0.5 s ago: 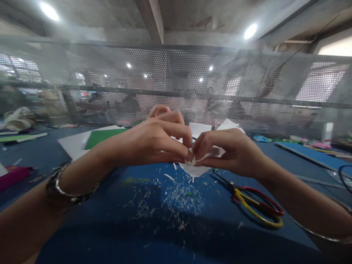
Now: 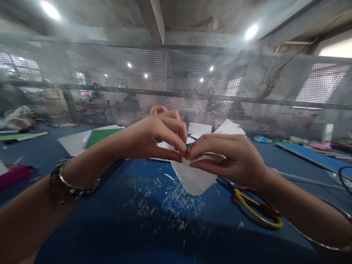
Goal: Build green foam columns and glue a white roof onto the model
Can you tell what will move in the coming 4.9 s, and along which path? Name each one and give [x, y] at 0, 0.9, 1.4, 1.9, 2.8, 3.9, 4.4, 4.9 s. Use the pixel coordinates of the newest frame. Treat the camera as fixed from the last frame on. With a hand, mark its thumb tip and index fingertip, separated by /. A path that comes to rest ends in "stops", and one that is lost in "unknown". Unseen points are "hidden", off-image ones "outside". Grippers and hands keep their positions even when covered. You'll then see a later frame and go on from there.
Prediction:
white tissue paper: [195, 172] [193, 157] [197, 158] [196, 160] [191, 154] [195, 160] [195, 162] [198, 160]
left hand: [185, 160]/[183, 161] [192, 140]/[193, 132] [197, 139]/[198, 135] [195, 140]/[196, 137] [190, 131]/[187, 135] [193, 142]/[189, 142] [193, 141]/[193, 143] [195, 142]/[195, 144]
right hand: [191, 166]/[188, 165] [196, 140]/[196, 138] [198, 137]/[200, 135] [197, 137]/[197, 137] [196, 141]/[189, 135] [195, 142]/[199, 142] stops

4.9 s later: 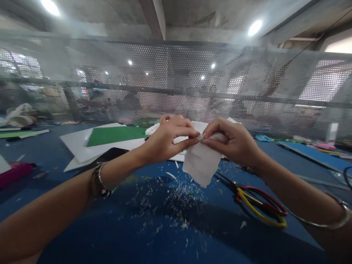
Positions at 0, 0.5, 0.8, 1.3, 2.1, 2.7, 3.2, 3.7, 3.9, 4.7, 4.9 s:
white tissue paper: [202, 159] [198, 158] [196, 153] [195, 165] [194, 166] [181, 163] [196, 145] [197, 149] [194, 149] [191, 146] [191, 140]
left hand: [199, 141]/[199, 143] [202, 139]/[201, 138] [195, 139]/[198, 138] [201, 157]/[200, 158] [204, 156]/[200, 156] [201, 141]/[201, 145] [201, 146]/[203, 137] [202, 143]/[209, 138] [204, 141]/[205, 133] [201, 133]/[199, 128] [196, 129]/[195, 124]
right hand: [200, 140]/[205, 141] [202, 138]/[208, 141] [204, 140]/[206, 138] [206, 156]/[209, 155] [207, 157]/[207, 157] [200, 159]/[200, 161] [208, 149]/[211, 152] [209, 142]/[219, 131] [204, 141]/[220, 127] [209, 141]/[205, 139] [207, 134]/[208, 123]

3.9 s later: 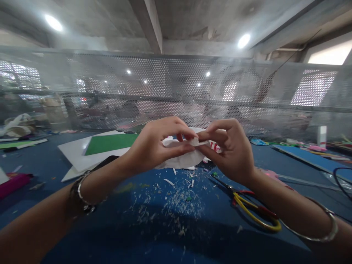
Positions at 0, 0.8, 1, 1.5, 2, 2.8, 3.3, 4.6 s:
white tissue paper: [187, 155] [185, 153] [184, 147] [185, 148] [188, 144] [180, 145] [173, 138] [185, 162]
left hand: [196, 148]/[197, 141] [193, 140]/[191, 136] [189, 136]/[188, 132] [187, 133]/[182, 132] [182, 134]/[176, 135] [174, 133]/[171, 136] [172, 124]/[167, 126] [189, 146]/[184, 144]
right hand: [196, 148]/[209, 135] [200, 147]/[196, 147] [198, 141]/[198, 131] [189, 144]/[199, 130] [179, 154]/[188, 138] [174, 158]/[178, 161] [190, 151]/[191, 155] [192, 146]/[190, 151]

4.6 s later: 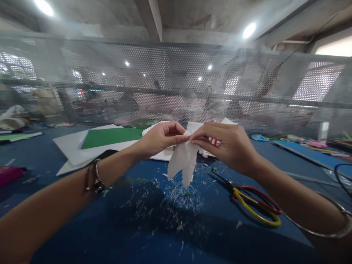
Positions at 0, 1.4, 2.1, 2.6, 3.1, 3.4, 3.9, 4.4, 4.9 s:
white tissue paper: [184, 157] [189, 151] [192, 153] [192, 141] [191, 143] [193, 143] [191, 145] [193, 136] [191, 147]
left hand: [189, 140]/[184, 138] [193, 144]/[196, 139] [198, 148]/[189, 146] [197, 150]/[200, 134] [195, 148]/[199, 136] [196, 149]/[200, 140] [196, 141]/[191, 135] [193, 137]/[199, 134] [193, 138]/[204, 133]
right hand: [193, 140]/[191, 145] [199, 141]/[203, 140] [198, 150]/[203, 147] [197, 145]/[208, 146] [195, 147]/[203, 137] [196, 148]/[200, 138] [197, 144]/[197, 137] [195, 144]/[202, 138] [193, 140]/[197, 136]

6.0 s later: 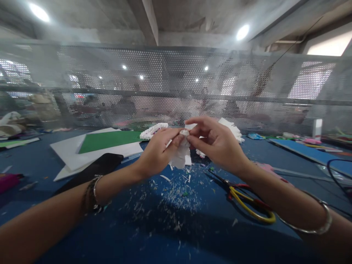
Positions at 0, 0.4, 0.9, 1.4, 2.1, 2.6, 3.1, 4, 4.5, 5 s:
white tissue paper: [181, 150] [179, 154] [181, 157] [180, 159] [182, 159] [185, 155] [181, 143] [175, 170] [190, 156] [185, 164]
left hand: [184, 136]/[191, 141] [187, 137]/[192, 144] [186, 140]/[189, 148] [186, 138]/[189, 146] [186, 139]/[191, 146] [188, 138]/[194, 142] [190, 149]/[188, 145] [188, 162]/[191, 165] [185, 165]/[190, 163] [187, 161]/[189, 167]
right hand: [187, 138]/[185, 128] [185, 138]/[181, 134] [187, 137]/[183, 138] [187, 144]/[183, 140] [189, 143]/[186, 146] [190, 140]/[192, 142] [186, 143]/[194, 144] [190, 164]/[185, 161] [191, 160]/[190, 159] [189, 165]/[186, 162]

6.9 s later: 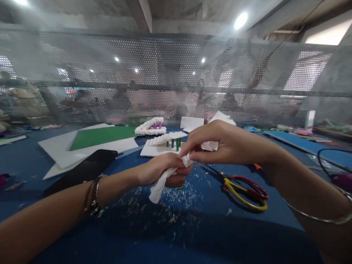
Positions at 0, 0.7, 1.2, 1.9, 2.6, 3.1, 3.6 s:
white tissue paper: [169, 175] [172, 183] [169, 186] [171, 203] [188, 213] [183, 208] [188, 203]
left hand: [189, 164]/[177, 173] [192, 179]/[179, 182] [187, 179]/[176, 185] [184, 201]/[173, 207] [190, 216]/[179, 227] [191, 203]/[184, 214] [196, 201]/[190, 209]
right hand: [190, 158]/[181, 160] [189, 170]/[189, 173] [191, 170]/[187, 176] [183, 195]/[173, 179] [196, 221]/[180, 202] [196, 213]/[188, 193] [189, 210]/[186, 200]

